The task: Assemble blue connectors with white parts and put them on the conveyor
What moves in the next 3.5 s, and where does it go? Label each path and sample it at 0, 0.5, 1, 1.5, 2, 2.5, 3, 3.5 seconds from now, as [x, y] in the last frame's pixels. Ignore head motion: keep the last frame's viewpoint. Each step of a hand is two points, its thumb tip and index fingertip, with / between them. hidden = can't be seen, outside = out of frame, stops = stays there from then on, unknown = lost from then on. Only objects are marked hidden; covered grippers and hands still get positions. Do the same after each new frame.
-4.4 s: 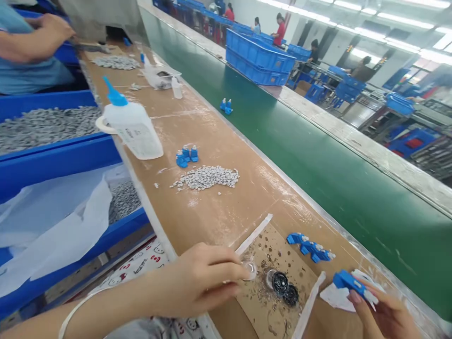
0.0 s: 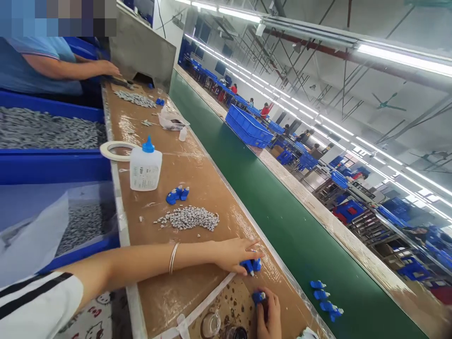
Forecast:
blue connector with white tip: [258, 297] [260, 299] [261, 302] [263, 306] [259, 305] [259, 305] [247, 309] [244, 311]
small white part: hidden hidden [199, 258] [205, 280] [213, 309] [215, 308] [252, 301] hidden
left hand: [241, 274]/[260, 258] [197, 232]/[201, 233] [196, 261]/[201, 259] [203, 286]/[203, 290] [205, 311]/[208, 316] [208, 307]/[209, 312] [252, 301]/[249, 302] [250, 303]/[247, 307]

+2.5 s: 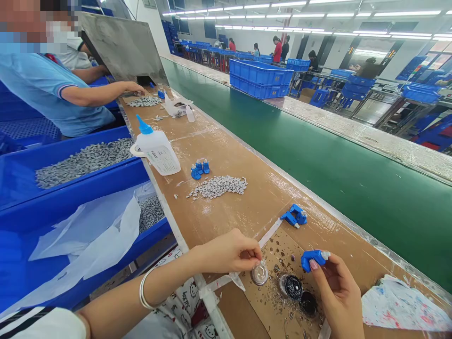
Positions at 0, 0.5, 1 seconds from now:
blue connector with white tip: [314, 259] [298, 264] [295, 266]
small white part: [262, 263] [300, 256] hidden
left hand: [254, 262]/[257, 267] [299, 256]/[296, 257] [296, 259]/[295, 262]
right hand: [310, 261]/[314, 255] [298, 269]/[300, 259] [295, 270]/[299, 259]

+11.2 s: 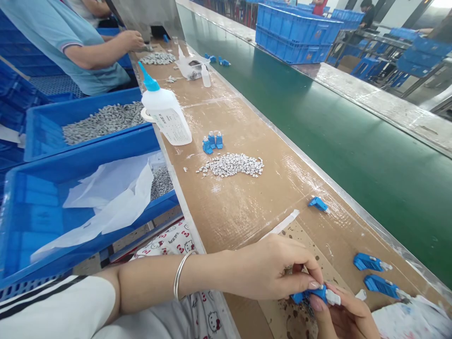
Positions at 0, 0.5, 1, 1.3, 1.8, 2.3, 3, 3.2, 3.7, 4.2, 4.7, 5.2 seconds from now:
blue connector with white tip: hidden hidden [357, 254] [355, 238] [353, 239] stops
blue connector with white tip: [319, 203] [319, 203] [319, 203] [319, 203] [322, 203] [329, 224] [341, 267] [342, 267] [321, 273] [310, 285] [307, 281] [310, 274]
small white part: hidden hidden hidden hidden hidden hidden [271, 261] [270, 261] [293, 252] [313, 276] hidden hidden
left hand: [314, 282]/[321, 291] [313, 285]/[322, 295] [261, 189]/[271, 186] [254, 176]/[257, 180] [259, 217]/[262, 216] [262, 228]/[263, 230] [261, 257]/[264, 264] [260, 257]/[264, 264] [288, 253]/[288, 254] [306, 273]/[311, 280] [301, 268]/[310, 280] [301, 269]/[316, 265]

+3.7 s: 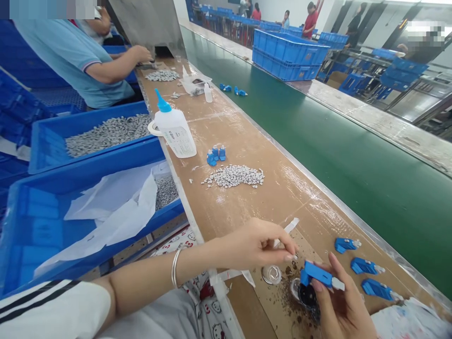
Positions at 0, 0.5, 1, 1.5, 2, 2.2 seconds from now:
blue connector with white tip: [320, 276] [311, 286] [308, 284] [310, 277] [321, 277] [385, 301]
small white part: [295, 257] [313, 278] hidden hidden hidden hidden
left hand: [290, 258]/[290, 260] [307, 276]/[311, 281] [302, 271]/[310, 282] [302, 273]/[315, 268] [310, 281]/[326, 269] [286, 229]/[296, 217]
right hand: [318, 275]/[326, 256] [307, 280]/[312, 258] [304, 275]/[309, 257] [307, 268]/[313, 254] [320, 272]/[327, 257] [378, 299]/[392, 300]

